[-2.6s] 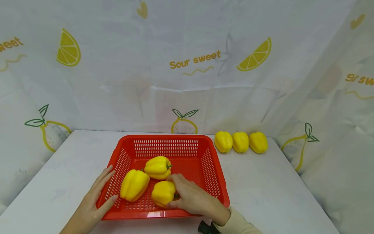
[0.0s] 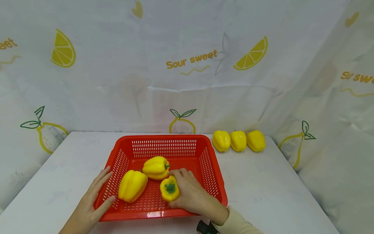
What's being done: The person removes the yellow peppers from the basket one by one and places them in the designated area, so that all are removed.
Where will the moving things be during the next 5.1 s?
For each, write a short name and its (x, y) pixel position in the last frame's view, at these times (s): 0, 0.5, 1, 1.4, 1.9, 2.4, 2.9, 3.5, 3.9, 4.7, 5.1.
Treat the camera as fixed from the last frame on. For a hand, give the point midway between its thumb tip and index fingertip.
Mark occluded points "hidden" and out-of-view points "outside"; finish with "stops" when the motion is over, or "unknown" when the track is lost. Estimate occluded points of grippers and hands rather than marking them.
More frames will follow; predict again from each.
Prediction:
yellow bell pepper: (170, 189) (171, 187) (178, 182) (184, 179) (193, 172) (206, 168) (219, 162) (228, 157) (230, 156) (228, 158) (228, 160)
right hand: (171, 192) (172, 188) (178, 182) (182, 178) (190, 170) (204, 164) (219, 158) (230, 151) (232, 150) (231, 153) (232, 155)

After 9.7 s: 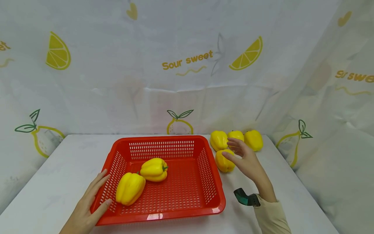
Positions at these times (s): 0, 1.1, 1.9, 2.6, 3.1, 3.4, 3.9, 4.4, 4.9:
right hand: (230, 146) (196, 137) (171, 146) (162, 158) (160, 165) stops

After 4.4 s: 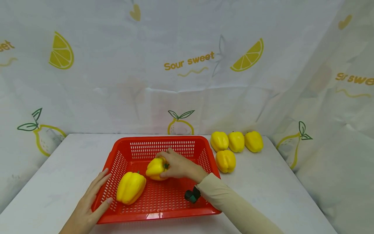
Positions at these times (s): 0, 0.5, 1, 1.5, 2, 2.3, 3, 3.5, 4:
yellow bell pepper: (157, 168) (161, 168) (158, 169) (158, 168) (159, 165) (160, 162) (169, 154) (175, 153) (185, 150)
right hand: (161, 168) (161, 167) (158, 170) (159, 169) (160, 167) (161, 163) (170, 155) (176, 152) (185, 149)

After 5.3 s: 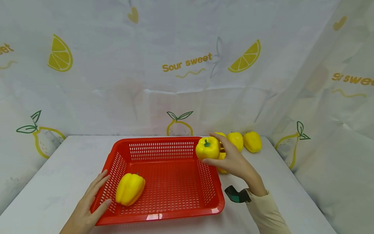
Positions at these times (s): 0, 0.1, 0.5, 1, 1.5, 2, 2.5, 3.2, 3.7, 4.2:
yellow bell pepper: (208, 150) (210, 149) (216, 150) (221, 152) (225, 153) (234, 151) (241, 151) (246, 154) (246, 157) (246, 159)
right hand: (211, 147) (213, 147) (220, 147) (226, 148) (230, 147) (241, 144) (247, 144) (251, 146) (250, 148) (250, 151)

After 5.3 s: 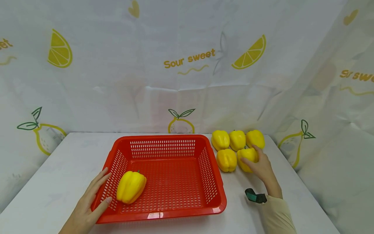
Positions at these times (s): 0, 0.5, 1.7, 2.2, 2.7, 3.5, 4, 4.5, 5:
right hand: (253, 152) (252, 151) (252, 152) (252, 152) (254, 151) (251, 146) (245, 144) (239, 145) (228, 146)

